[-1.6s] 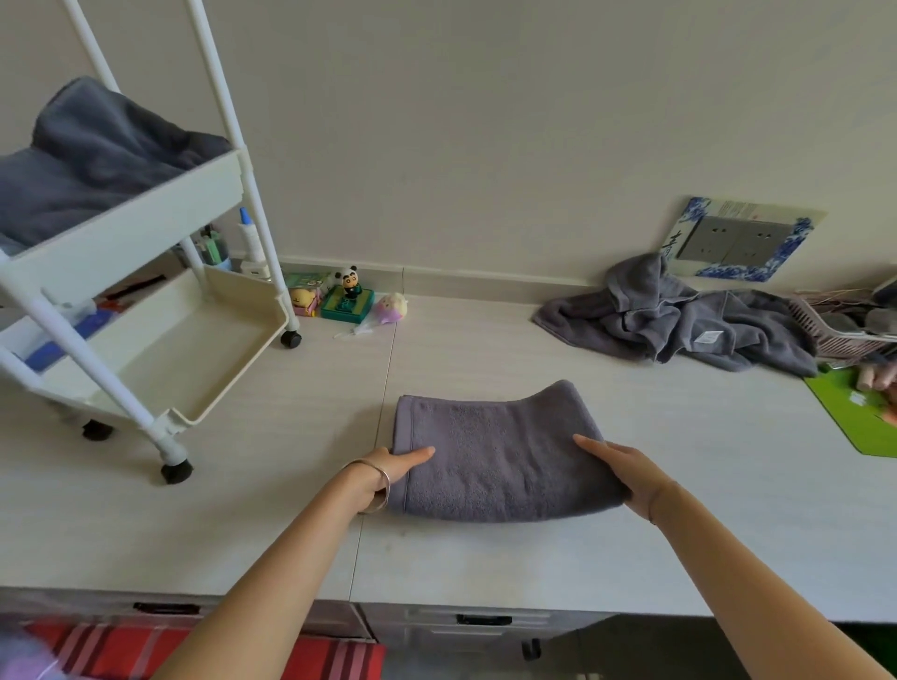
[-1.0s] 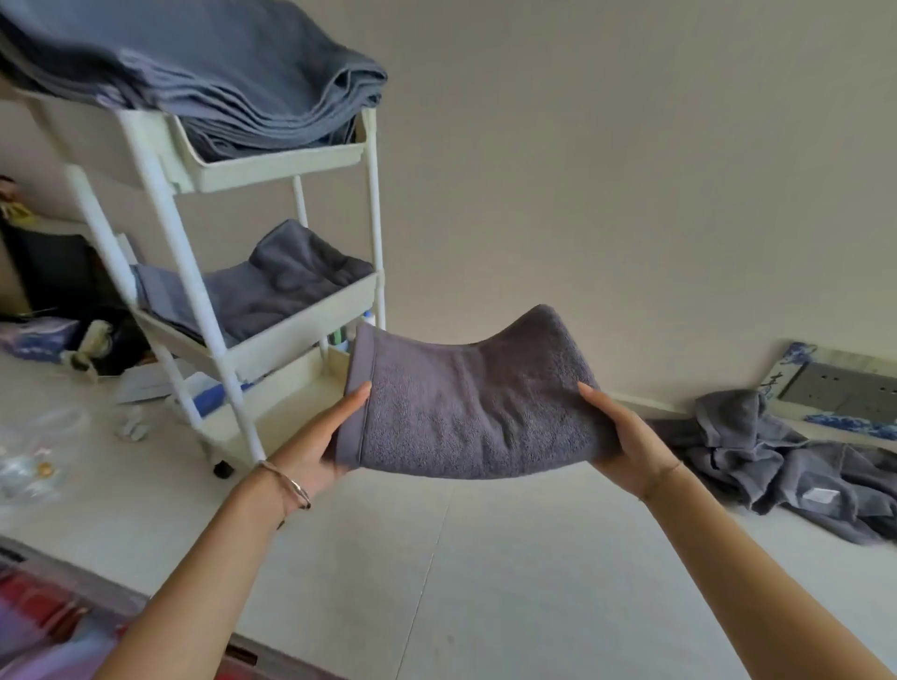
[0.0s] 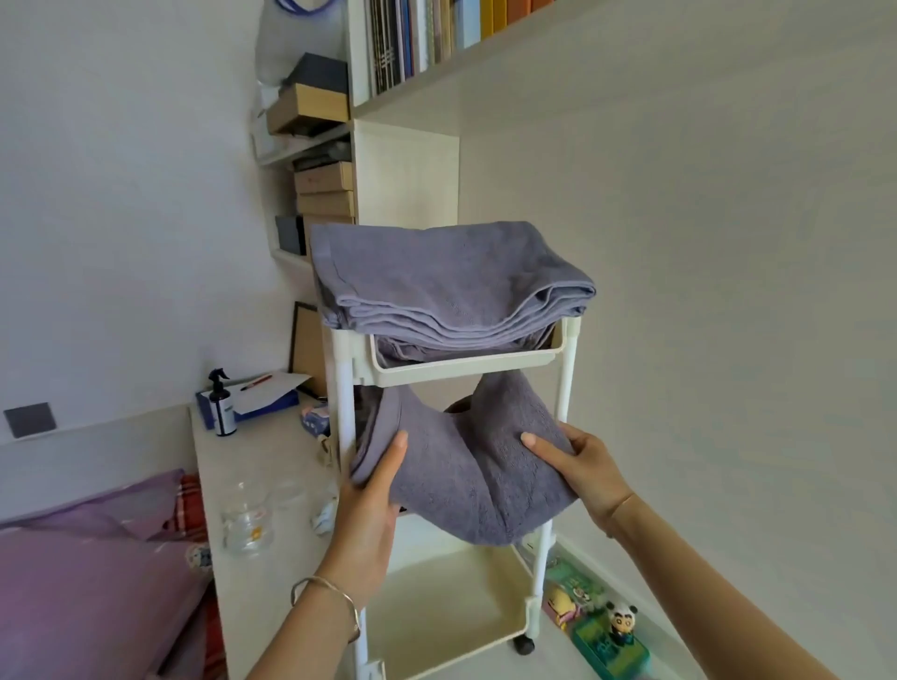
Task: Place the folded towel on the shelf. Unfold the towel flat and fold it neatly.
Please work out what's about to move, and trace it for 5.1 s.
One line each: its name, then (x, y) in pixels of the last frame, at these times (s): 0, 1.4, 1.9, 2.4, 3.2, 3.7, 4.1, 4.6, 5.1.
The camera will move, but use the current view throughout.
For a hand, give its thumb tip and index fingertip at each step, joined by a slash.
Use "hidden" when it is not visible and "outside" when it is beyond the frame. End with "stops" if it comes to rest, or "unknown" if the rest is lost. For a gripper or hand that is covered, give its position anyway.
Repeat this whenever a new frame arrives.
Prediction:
gray-purple towel: (469, 465) (435, 436) (436, 439) (428, 435) (428, 435) (428, 435) hidden hidden hidden
left hand: (406, 439)/(394, 407) (469, 444)/(474, 402) (420, 438)/(386, 420) (434, 439)/(401, 414) (633, 572)/(616, 503) outside unknown
right hand: (519, 436)/(520, 430) (485, 405)/(472, 385) (477, 419)/(486, 437) (471, 434)/(477, 409) outside/(817, 629) unknown

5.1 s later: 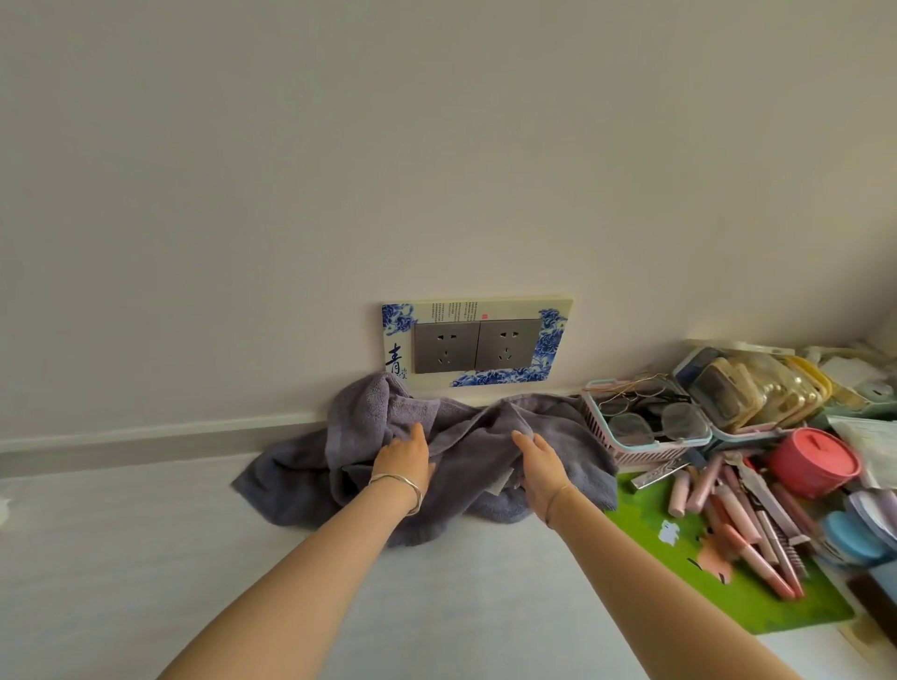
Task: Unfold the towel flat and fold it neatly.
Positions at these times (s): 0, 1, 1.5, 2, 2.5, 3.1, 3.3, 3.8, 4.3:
gray-purple towel with white tag: (448, 460) (471, 635) (504, 614) (494, 583) (484, 557) (467, 591) (439, 601) (401, 665) outside
left hand: (427, 453)/(416, 435) (420, 599)/(430, 597) (453, 588)/(426, 546) (424, 521)/(473, 573) (370, 470)/(358, 440) (337, 569)/(330, 575) (244, 550)/(262, 565) (68, 551)/(206, 528) outside
right hand: (511, 432)/(503, 440) outside (628, 643)/(663, 591) (463, 486)/(490, 477) (460, 612)/(489, 638) (374, 510)/(407, 482) (342, 539)/(359, 551) (174, 617)/(186, 631) outside

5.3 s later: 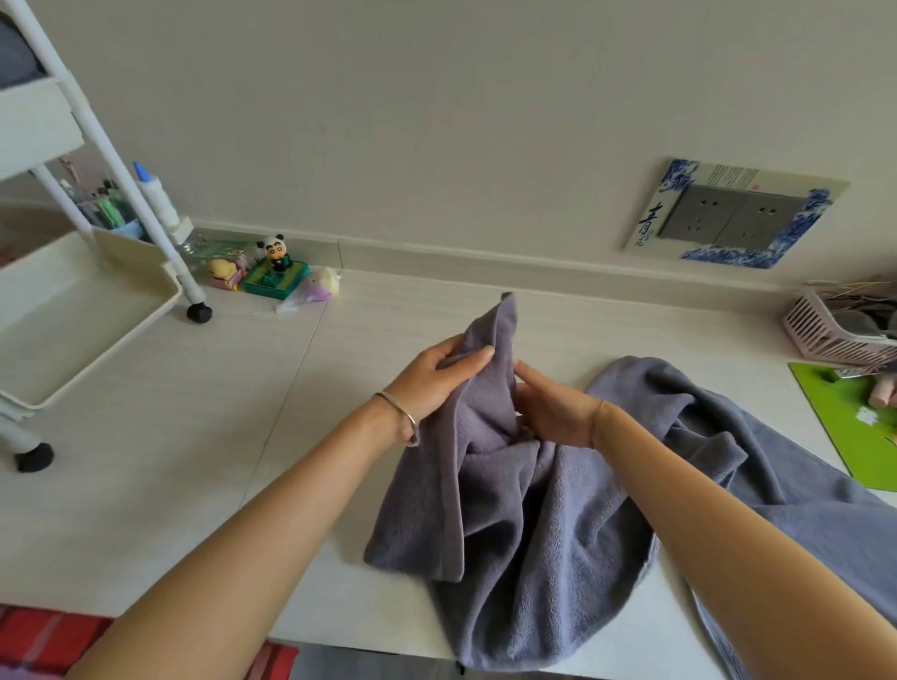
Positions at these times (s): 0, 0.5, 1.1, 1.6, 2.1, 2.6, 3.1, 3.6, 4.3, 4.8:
gray-purple towel with white tag: (603, 491) (495, 457) (502, 443) (480, 435) (484, 455) (462, 463) (472, 454) (497, 440) (492, 442) (561, 445)
left hand: (489, 351)/(498, 343) (280, 287)/(287, 279) (319, 409)/(315, 379) (210, 409)/(196, 372) (257, 441)/(236, 405) (148, 546)/(188, 443) (263, 409)/(244, 377) (281, 368)/(258, 343) (669, 396)/(649, 369) (778, 424)/(749, 398)
right hand: (498, 356)/(468, 387) (393, 231)/(415, 236) (359, 414)/(371, 379) (359, 396)/(371, 362) (353, 427)/(375, 388) (351, 422)/(367, 384) (327, 413)/(350, 375) (347, 381)/(354, 348) (728, 414)/(737, 391) (814, 482)/(824, 457)

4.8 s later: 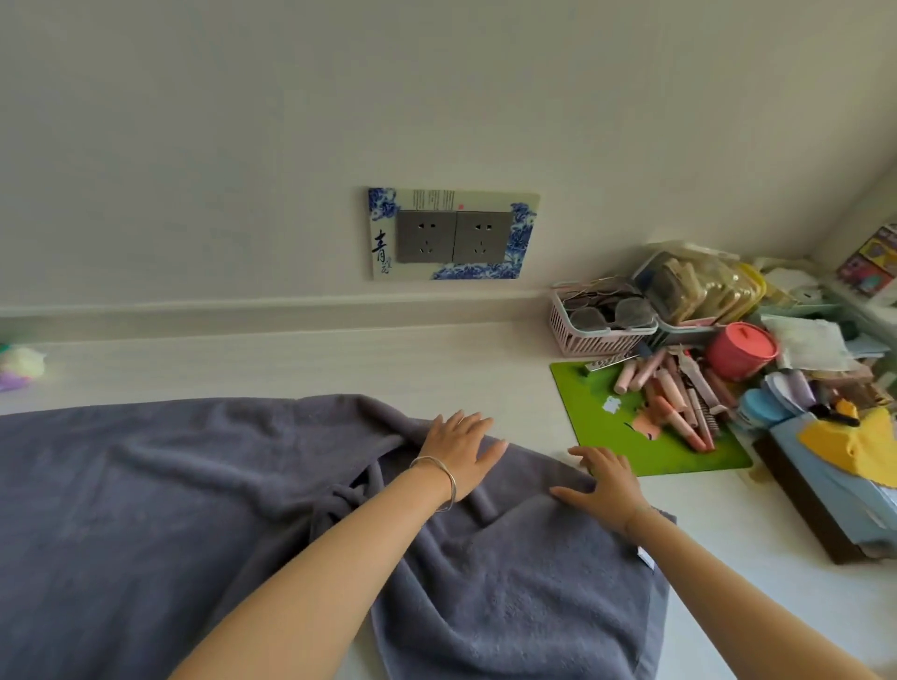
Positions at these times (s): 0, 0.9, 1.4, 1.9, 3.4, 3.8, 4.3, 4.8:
gray-purple towel with white tag: (287, 512) (413, 508) (348, 501) (360, 503) (351, 538) (257, 555) (233, 586) (280, 573)
left hand: (501, 440)/(490, 414) (564, 384)/(564, 375) (510, 465)/(499, 423) (511, 455)/(492, 411) (555, 547)/(526, 485) (367, 501)/(360, 464) (385, 541)/(365, 487) (479, 580)/(447, 556)
right hand: (551, 488)/(568, 457) (685, 388)/(669, 391) (658, 448)/(679, 451) (690, 397)/(703, 385) (698, 508)/(687, 484) (459, 497)/(439, 467) (505, 520)/(506, 467) (502, 459)/(532, 457)

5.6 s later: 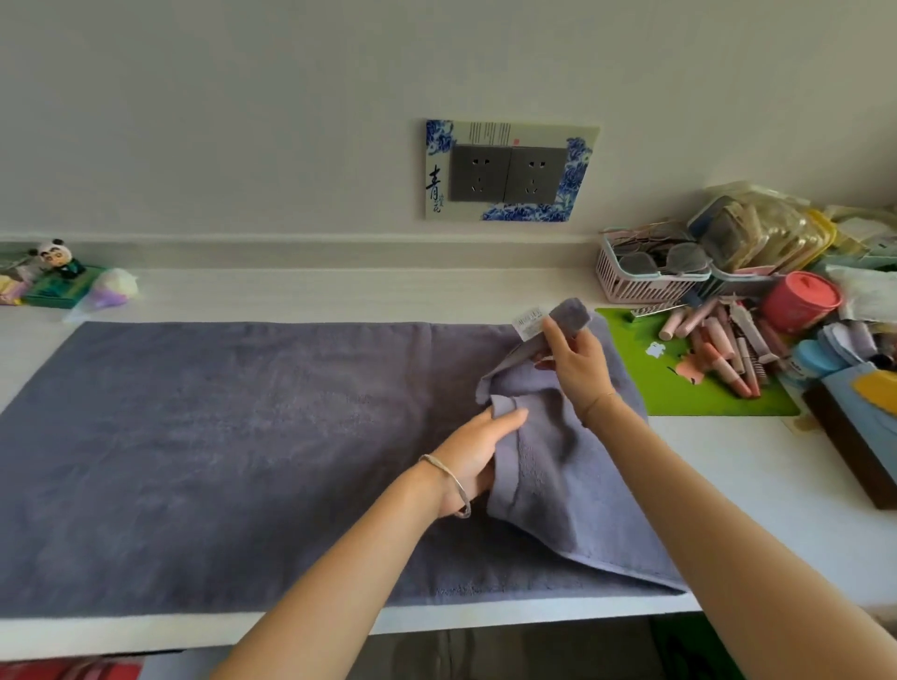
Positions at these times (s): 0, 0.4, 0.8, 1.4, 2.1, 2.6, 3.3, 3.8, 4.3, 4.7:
gray-purple towel with white tag: (350, 456) (273, 478) (113, 473) (156, 446) (152, 444) (131, 451) (136, 458) (135, 453) (157, 453) (125, 454)
left hand: (527, 411)/(540, 405) (347, 339)/(375, 347) (1, 365)/(52, 362) outside outside (44, 523)/(93, 468) (4, 549)/(70, 480) (104, 505)/(120, 457) (121, 483)/(145, 445) (189, 450)/(231, 403)
right hand: (543, 319)/(537, 333) (413, 225)/(407, 241) (109, 218)/(139, 255) (56, 335)/(79, 333) (74, 430)/(73, 416) (48, 574)/(83, 558) (106, 603)/(98, 597) (131, 507)/(174, 462) (311, 470)/(370, 438) (250, 470)/(242, 462)

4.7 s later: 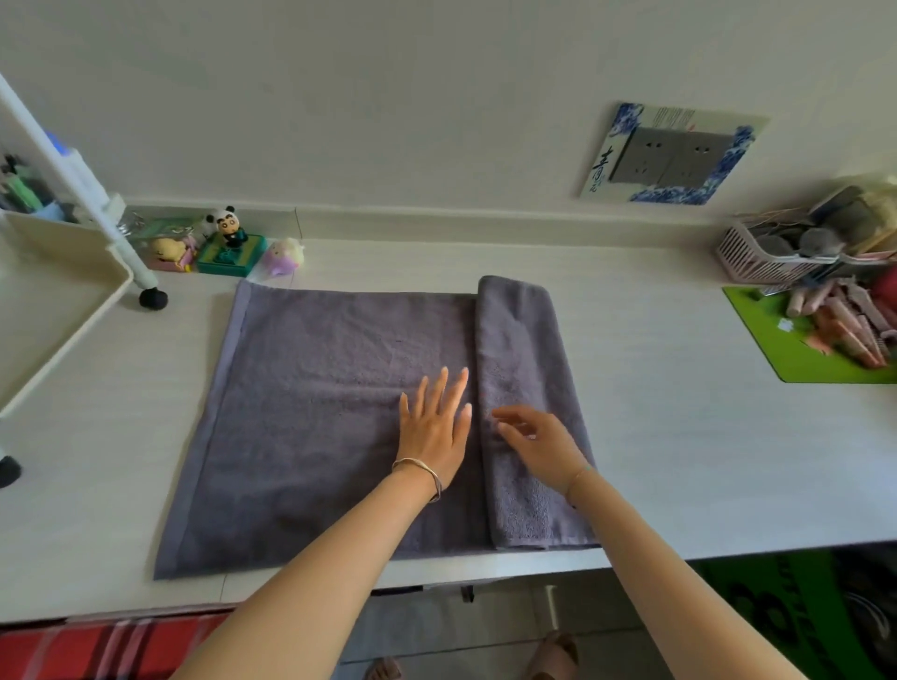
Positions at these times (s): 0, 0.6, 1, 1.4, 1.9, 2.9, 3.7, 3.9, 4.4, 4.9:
gray-purple towel with white tag: (385, 414) (389, 415) (413, 412) (418, 407) (427, 407) (428, 412) (413, 424) (405, 424) (410, 429) (417, 433)
left hand: (467, 408)/(464, 368) (476, 432)/(468, 408) (480, 423)/(469, 405) (540, 366)/(528, 339) (555, 366)/(533, 335) (555, 369)/(531, 338) (569, 474)/(584, 462) (574, 489)/(573, 465) (559, 482)/(555, 453) (530, 467)/(517, 427)
right hand: (498, 427)/(485, 421) (544, 426)/(550, 428) (635, 427)/(638, 429) (602, 363)/(609, 360) (598, 313)/(603, 299) (604, 348)/(602, 340) (645, 527)/(615, 528) (611, 542)/(597, 532) (646, 517)/(619, 502) (638, 494)/(645, 472)

